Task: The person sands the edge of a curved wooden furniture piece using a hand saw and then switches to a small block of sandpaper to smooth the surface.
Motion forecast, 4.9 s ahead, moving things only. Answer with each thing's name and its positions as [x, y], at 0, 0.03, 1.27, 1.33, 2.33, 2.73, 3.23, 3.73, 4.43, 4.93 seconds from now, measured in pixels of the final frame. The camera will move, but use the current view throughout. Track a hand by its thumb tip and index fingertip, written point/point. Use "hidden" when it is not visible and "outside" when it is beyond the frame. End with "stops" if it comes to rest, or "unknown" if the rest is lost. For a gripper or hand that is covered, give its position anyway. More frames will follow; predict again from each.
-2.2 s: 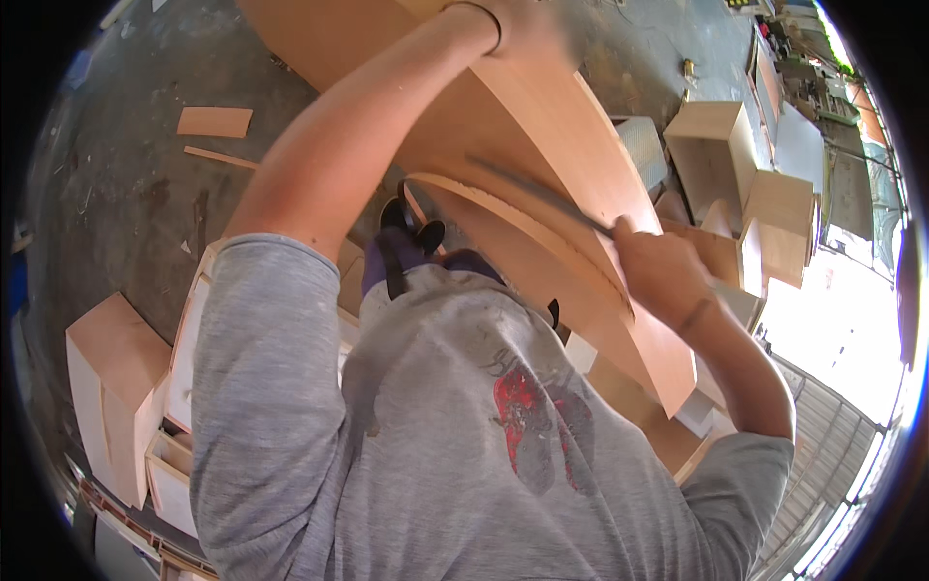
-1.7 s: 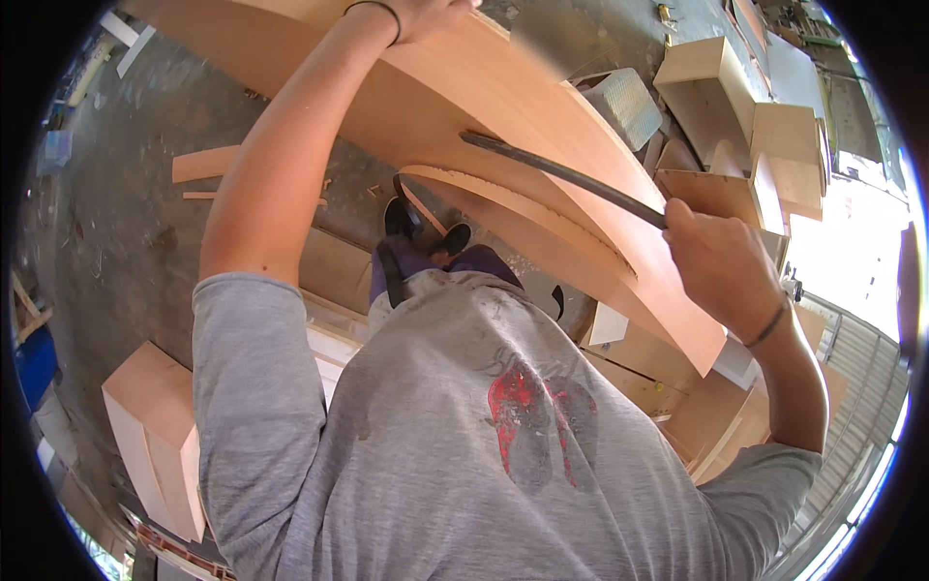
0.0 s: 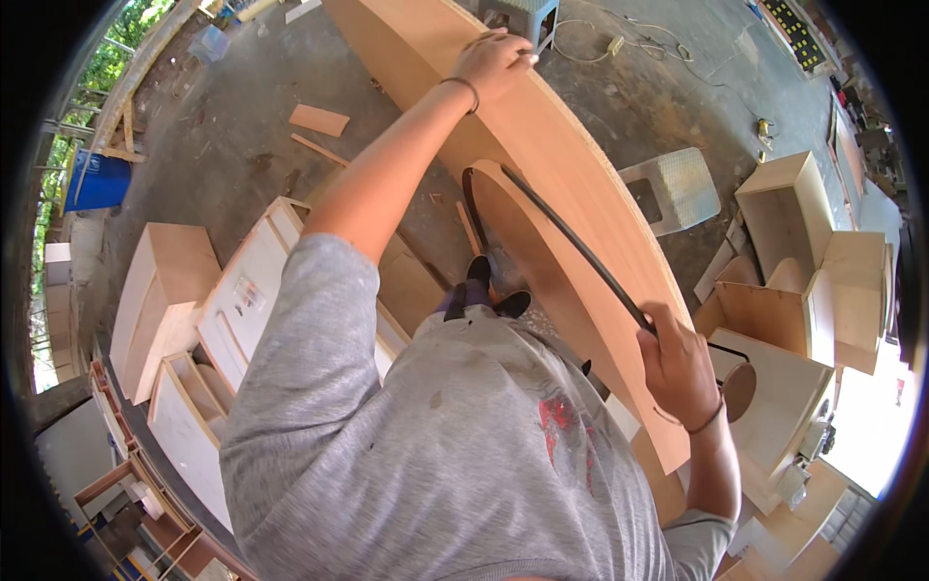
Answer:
long metal file with green handle: [592, 260] [588, 252] [578, 199] [567, 216] [594, 289] [625, 315] [628, 336] [627, 364] [640, 402] [650, 421]
large curved wooden furniture piece: [537, 174] [535, 167] [527, 176] [521, 167] [544, 193] [578, 246] [594, 272] [604, 273] [623, 297] [625, 301]
left hand: [530, 58]/[526, 48] [530, 63]/[528, 53] [563, 79]/[559, 73] [564, 77]/[561, 71] [538, 71]/[537, 70] [649, 188]/[634, 168] [631, 178]/[613, 169] [617, 167]/[596, 162] [597, 153]/[587, 143] [588, 140]/[578, 130]
right hand: [647, 335]/[647, 307] [640, 329]/[638, 297] [641, 271]/[624, 232] [639, 281]/[623, 243] [653, 370]/[644, 333] [673, 391]/[663, 352] [674, 411]/[666, 376] [672, 432]/[662, 403] [677, 472]/[672, 445] [677, 477]/[669, 454]

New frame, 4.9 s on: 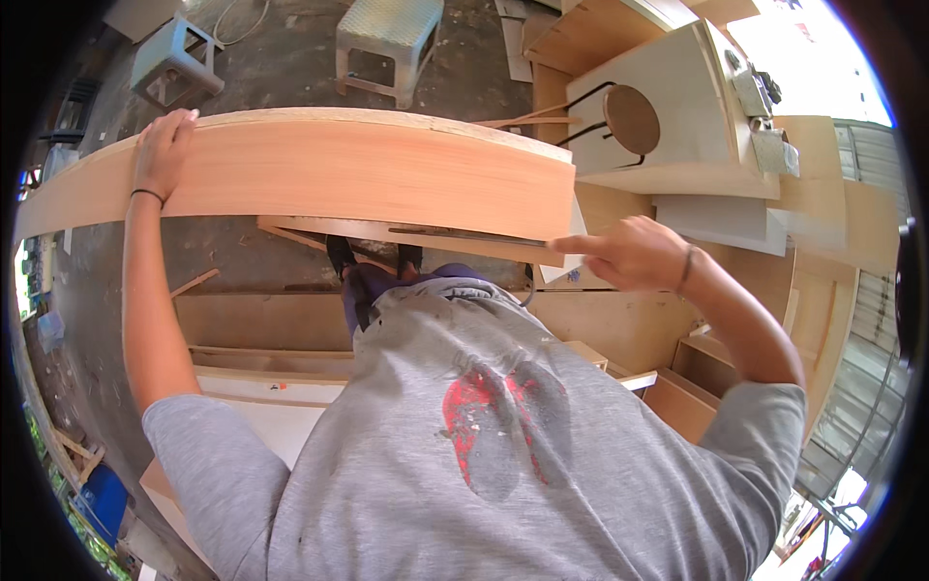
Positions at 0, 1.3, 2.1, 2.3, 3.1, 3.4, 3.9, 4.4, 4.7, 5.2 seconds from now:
long metal file with green handle: [491, 237] [440, 83] [435, 88] [431, 71] [220, 181] [161, 212] [224, 191] [396, 226] [514, 255] [518, 248]
large curved wooden furniture piece: [334, 171] [282, 171] [238, 161] [238, 161] [170, 198] [220, 205] [200, 203] [251, 171] [293, 172] [296, 187]
left hand: [191, 119]/[189, 118] [253, 179]/[228, 153] [412, 242]/[415, 229] [425, 241]/[427, 234] [121, 181]/[117, 168] [133, 133]/[130, 133] [127, 151]/[108, 149] [133, 147]/[116, 137] [129, 152]/[113, 137] [371, 138]/[337, 113]
right hand: [599, 261]/[558, 246] [515, 253]/[489, 150] [472, 248]/[465, 161] [465, 243]/[468, 153] [311, 216]/[257, 157] [199, 191]/[174, 187] [291, 173]/[249, 173] [513, 246]/[451, 233] [600, 271]/[546, 264] [599, 258]/[548, 255]

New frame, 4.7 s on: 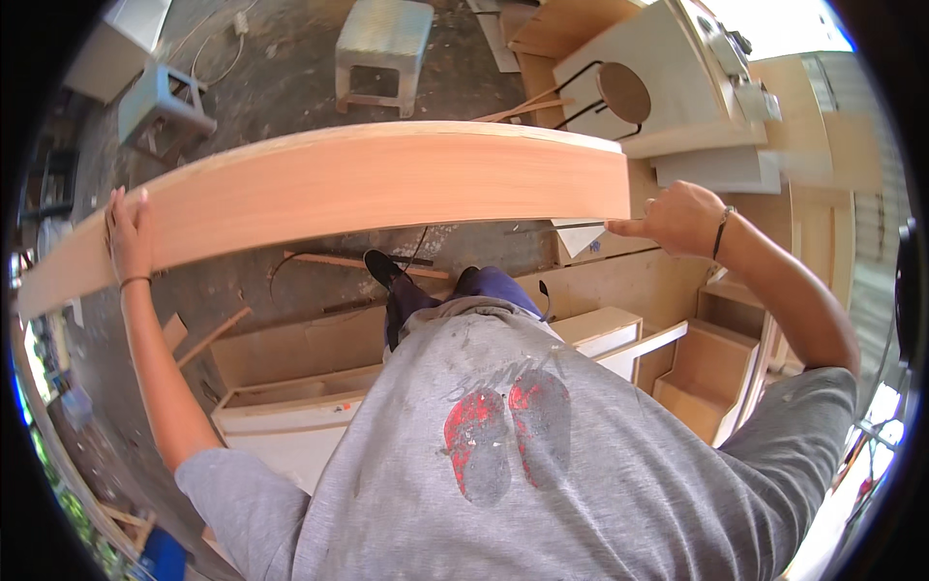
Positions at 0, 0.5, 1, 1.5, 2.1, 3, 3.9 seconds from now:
long metal file with green handle: [584, 224] [586, 217] [636, 243] [629, 287] [626, 266] [571, 201] [588, 208]
large curved wooden furniture piece: [341, 186] [401, 187] [376, 193] [458, 205] [356, 191] [424, 219] [423, 206]
left hand: [154, 193]/[130, 181] [443, 139]/[399, 120] [421, 144]/[380, 124] [544, 204]/[556, 156] [405, 122]/[375, 113] [418, 98]/[374, 104] [419, 113]/[381, 117]
right hand: [655, 223]/[610, 226] [648, 214]/[609, 219] [682, 259]/[652, 248] [646, 341]/[644, 309] [654, 320]/[654, 301] [637, 198]/[642, 191] [640, 211]/[648, 204]

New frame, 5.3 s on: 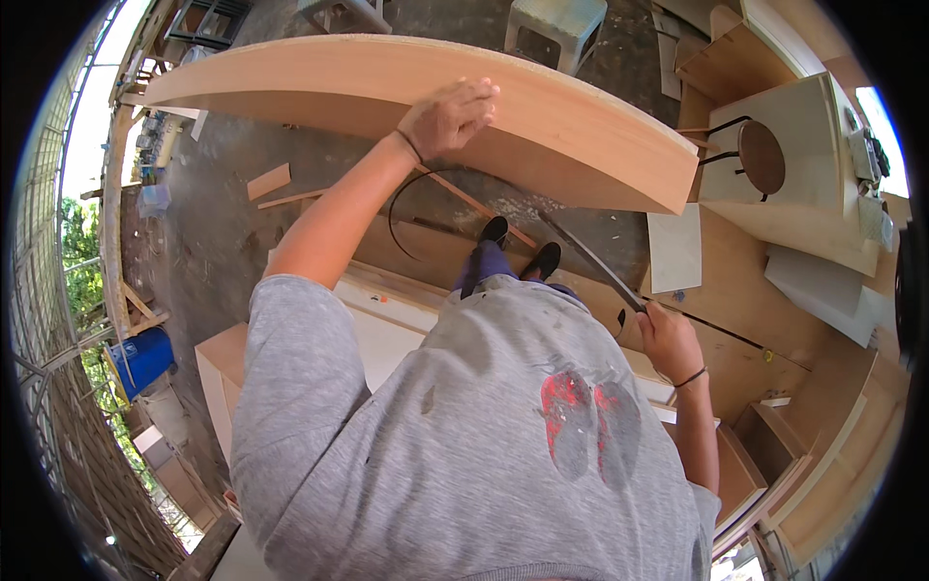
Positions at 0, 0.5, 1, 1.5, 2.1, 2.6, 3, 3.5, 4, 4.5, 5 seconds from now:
long metal file with green handle: [599, 266] [528, 125] [563, 144] [595, 186] [636, 206] [579, 247] [581, 280] [555, 257] [667, 285] [661, 298] [677, 258]
large curved wooden furniture piece: [428, 116] [418, 125] [426, 113] [448, 120] [439, 112] [387, 108] [386, 94] [425, 94] [468, 99] [538, 114] [517, 109]
left hand: [486, 117]/[489, 101] [483, 48]/[463, 42] [474, 55]/[457, 45] [469, 59]/[455, 50] [502, 64]/[484, 47] [474, 116]/[485, 87] [373, 101]/[382, 82] [364, 89]/[363, 78] [656, 165]/[668, 136] [668, 159]/[663, 130] [669, 190]/[631, 151]
right hand: [641, 314]/[652, 320] [606, 143]/[625, 139] [626, 162]/[639, 157] [660, 205]/[662, 201] [692, 238]/[696, 231] [621, 299]/[635, 303] [593, 333]/[605, 345] [568, 323]/[578, 330] [627, 332]/[658, 306] [624, 340]/[648, 320] [664, 297]/[671, 269]

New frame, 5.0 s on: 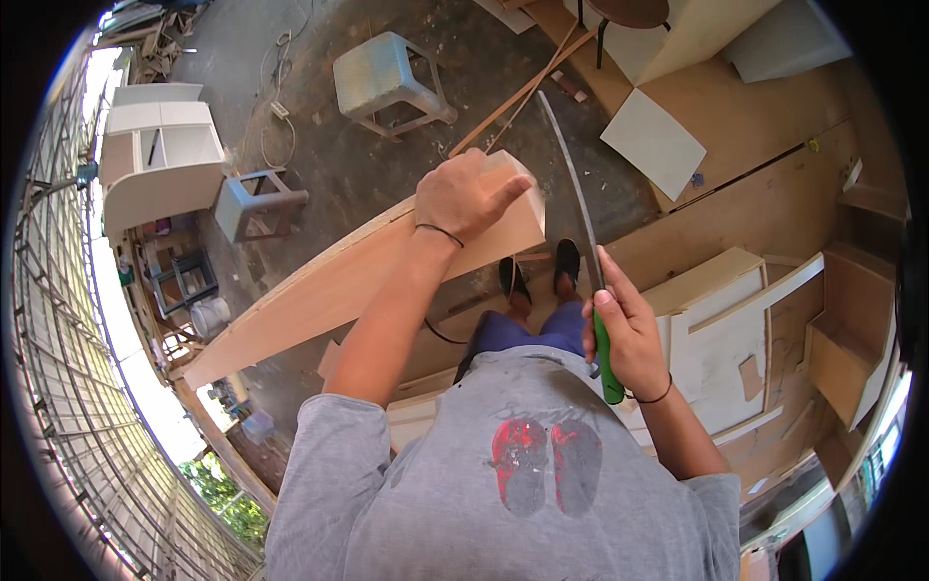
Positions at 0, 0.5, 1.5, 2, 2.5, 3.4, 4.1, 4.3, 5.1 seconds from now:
long metal file with green handle: [589, 240] [558, 222] [581, 232] [581, 237] [576, 246] [550, 226] [562, 245] [561, 241] [563, 251]
large curved wooden furniture piece: [356, 276] [365, 260] [399, 231] [401, 236] [396, 267] [381, 289] [376, 297] stops
left hand: [529, 183]/[477, 179] [566, 227]/[498, 210] [581, 277]/[517, 240] [581, 273]/[512, 246] [584, 285]/[511, 251] [566, 246]/[508, 229] [570, 235]/[504, 216] [570, 228]/[506, 211] [572, 231]/[506, 203]
right hand: [600, 296]/[597, 252] [581, 310]/[579, 264] [594, 350]/[593, 295] [597, 351]/[599, 297] [591, 319]/[591, 277] [572, 281]/[566, 245] [575, 292]/[573, 254] [572, 280]/[571, 245] [576, 290]/[572, 253]

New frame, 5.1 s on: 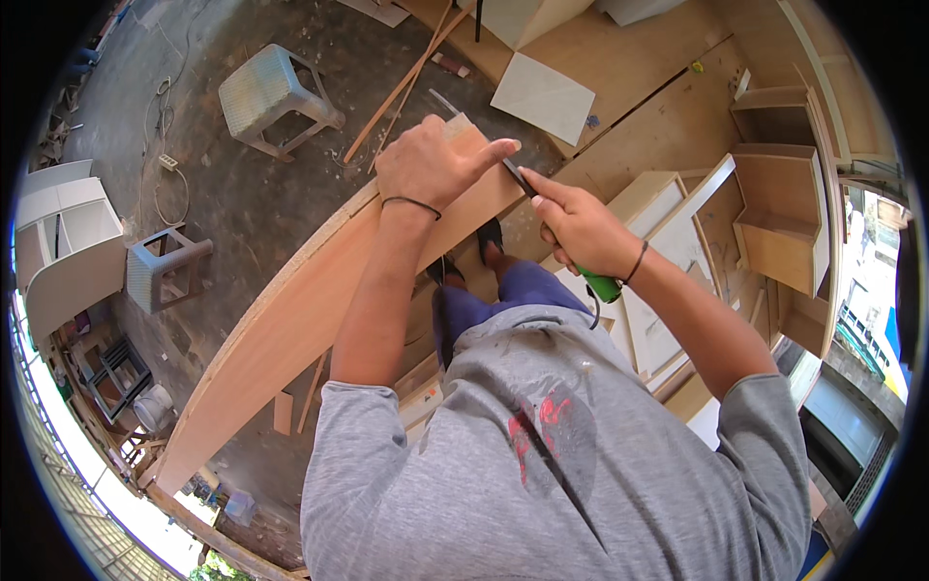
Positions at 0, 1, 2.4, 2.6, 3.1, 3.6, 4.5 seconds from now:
long metal file with green handle: [514, 173] [507, 170] [598, 164] [605, 155] [603, 138] [696, 65] [213, 416]
large curved wooden furniture piece: [319, 290] [297, 276] [269, 283] [273, 282] [284, 290] [316, 313] [316, 313]
left hand: [518, 150]/[439, 148] [491, 123]/[420, 125] [451, 146]/[451, 140] [443, 142]/[443, 133] [455, 148]/[463, 129] [458, 314]/[448, 311] [448, 413]/[449, 411]
right hand: [541, 204]/[521, 176] [531, 211]/[514, 185] [603, 196]/[597, 167] [611, 185]/[603, 158] [611, 168]/[603, 138] [669, 106]/[688, 59] [277, 427]/[226, 402]

